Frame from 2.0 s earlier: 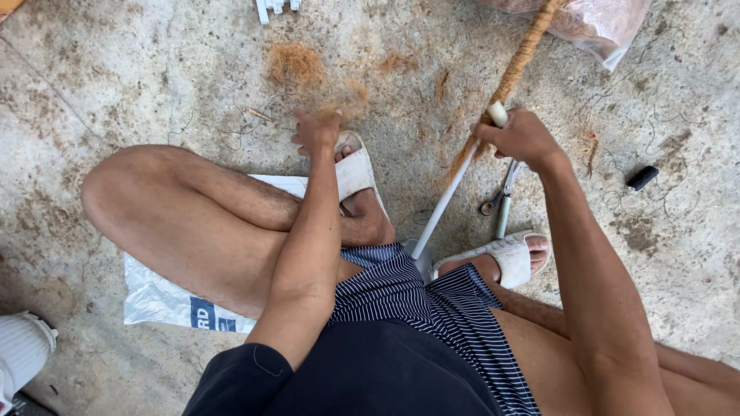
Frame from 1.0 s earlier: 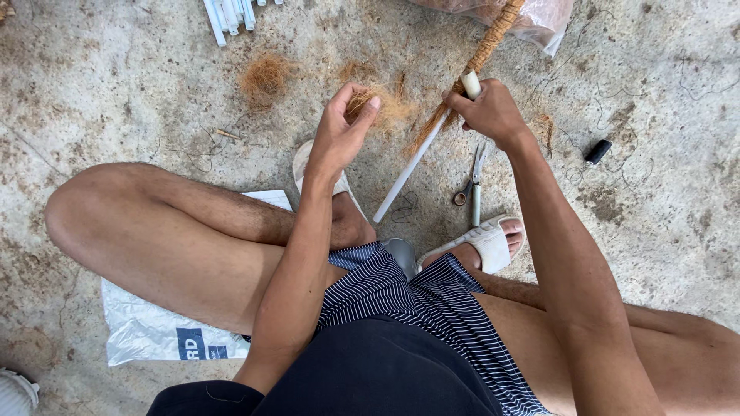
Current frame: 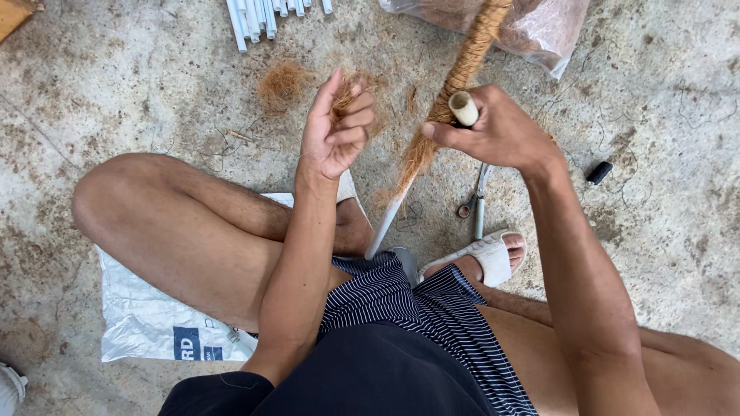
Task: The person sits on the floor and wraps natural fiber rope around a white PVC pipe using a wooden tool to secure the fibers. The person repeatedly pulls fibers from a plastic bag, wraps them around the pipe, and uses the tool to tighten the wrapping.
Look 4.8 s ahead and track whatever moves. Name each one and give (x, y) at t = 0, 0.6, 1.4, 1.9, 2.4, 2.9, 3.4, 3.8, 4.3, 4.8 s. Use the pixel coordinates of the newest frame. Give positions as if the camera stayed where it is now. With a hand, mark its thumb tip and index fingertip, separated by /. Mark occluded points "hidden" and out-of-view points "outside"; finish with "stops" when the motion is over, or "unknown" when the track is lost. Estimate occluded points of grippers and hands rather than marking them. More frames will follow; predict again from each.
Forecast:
white pipe wrapped in coconut fiber: (445, 104) (438, 96) (448, 93) (444, 95) (441, 96) (439, 89) (445, 103) (448, 105) (484, 78) (473, 83)
short cream tube with black thread: (467, 116) (460, 111) (467, 108) (464, 106) (461, 106) (459, 104) (465, 116) (473, 112) (508, 87) (495, 94)
tuft of loose coconut fiber: (350, 99) (371, 135) (383, 113) (396, 134) (402, 135) (399, 130) (401, 136) (347, 117) (345, 139) (342, 164)
left hand: (339, 71)/(354, 92) (352, 106)/(392, 120) (418, 142)/(398, 85) (437, 138)/(432, 131) (430, 136)/(418, 122) (421, 127)/(406, 114) (423, 140)/(414, 119) (356, 112)/(373, 98) (298, 118)/(247, 54) (457, 126)/(468, 75)
right hand: (432, 134)/(462, 143) (424, 121)/(442, 123) (429, 112)/(439, 132) (430, 118)/(434, 134) (430, 110)/(432, 129) (433, 104)/(445, 134) (426, 137)/(442, 142) (432, 133)/(451, 131) (458, 100)/(479, 106) (455, 104)/(460, 114)

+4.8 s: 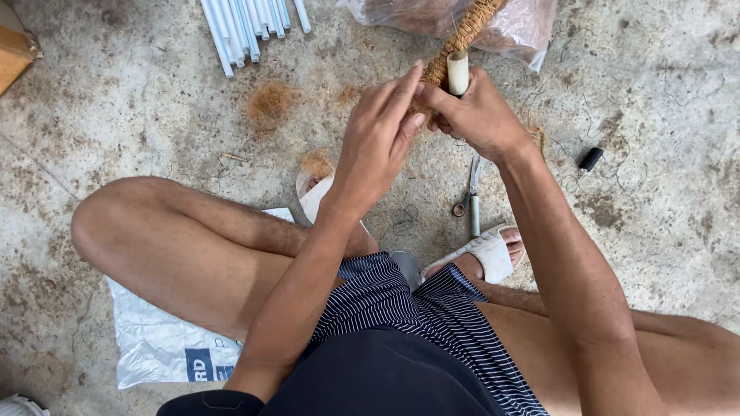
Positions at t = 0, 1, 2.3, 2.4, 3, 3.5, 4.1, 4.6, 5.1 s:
white pipe wrapped in coconut fiber: (434, 73) (424, 70) (407, 83) (402, 88) (403, 96) (401, 101) (401, 101) (401, 103) (398, 107)
short cream tube with black thread: (458, 81) (449, 81) (459, 78) (453, 84) (432, 105) (431, 107) stops
left hand: (422, 115)/(424, 65) (418, 99)/(406, 92) (412, 103)/(408, 110) (406, 113)/(408, 121) (397, 133)/(374, 115) (385, 138)/(371, 113) (394, 155)/(382, 147) (389, 144)/(374, 125) (385, 142)/(381, 157)
right hand: (420, 95)/(428, 105) (419, 73)/(422, 101) (438, 61)/(433, 104) (419, 75)/(426, 116) (390, 114)/(408, 128) (389, 125)/(411, 126) (388, 123)/(411, 131) (388, 122)/(411, 121) (390, 138)/(413, 141)

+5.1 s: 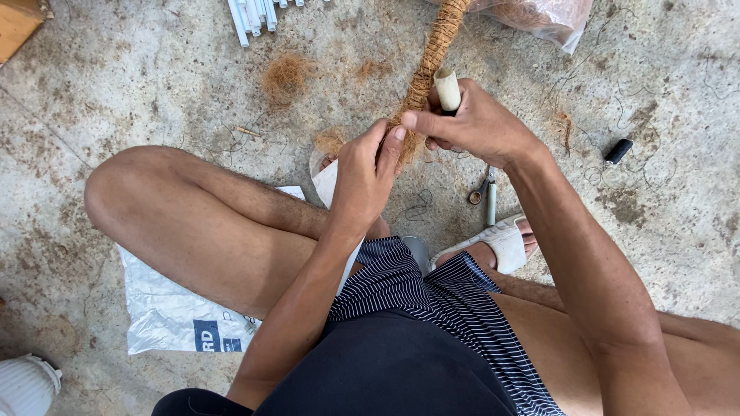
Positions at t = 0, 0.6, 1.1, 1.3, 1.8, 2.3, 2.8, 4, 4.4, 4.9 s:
white pipe wrapped in coconut fiber: (417, 92) (416, 98) (420, 96) (416, 96) (417, 100) (414, 101) (415, 100) (437, 89) (493, 108) (537, 209)
short cream tube with black thread: (449, 97) (449, 104) (450, 105) (447, 102) (449, 107) (449, 104) (448, 106) (490, 131) (511, 314) (433, 278)
left hand: (402, 131)/(396, 146) (382, 120)/(394, 159) (410, 147)/(400, 105) (406, 151)/(395, 116) (387, 116)/(429, 139) (377, 105)/(435, 136) (378, 109)/(416, 155) (416, 120)/(417, 160) (463, 156)/(436, 185) (495, 311)/(488, 280)
right hand: (407, 126)/(430, 130) (409, 140)/(433, 138) (409, 138)/(429, 138) (409, 139)/(430, 140) (410, 142)/(436, 140) (411, 141)/(436, 139) (411, 143)/(435, 138) (467, 142)/(458, 144) (478, 270)/(467, 250) (438, 308)/(406, 291)

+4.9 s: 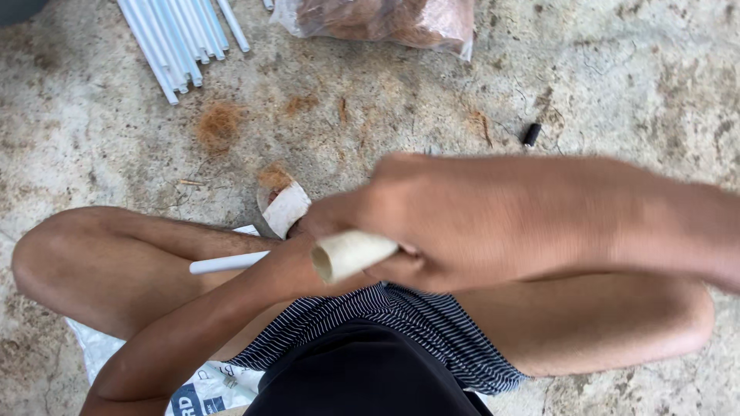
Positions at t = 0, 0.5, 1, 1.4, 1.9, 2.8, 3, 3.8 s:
white pipe wrapped in coconut fiber: (450, 176) (511, 263) (379, 134) (432, 153) (459, 210) (524, 348) (504, 288) (364, 101)
short cream tube with black thread: (364, 252) (418, 131) (466, 146) (419, 283) (399, 299) (427, 270) (445, 227) (423, 103)
left hand: (434, 273)/(430, 251) (431, 286)/(424, 278) (361, 166)/(370, 196) (406, 216)/(412, 225) (421, 324)/(439, 309) (444, 360)/(437, 341) (448, 329)/(445, 316) (370, 142)/(378, 166)
right hand: (372, 276)/(343, 269) (391, 162)/(391, 180) (429, 132)/(420, 144) (408, 251)/(394, 252) (407, 323)/(403, 321) (405, 300)/(414, 315) (413, 249)/(419, 268) (387, 94)/(378, 92)

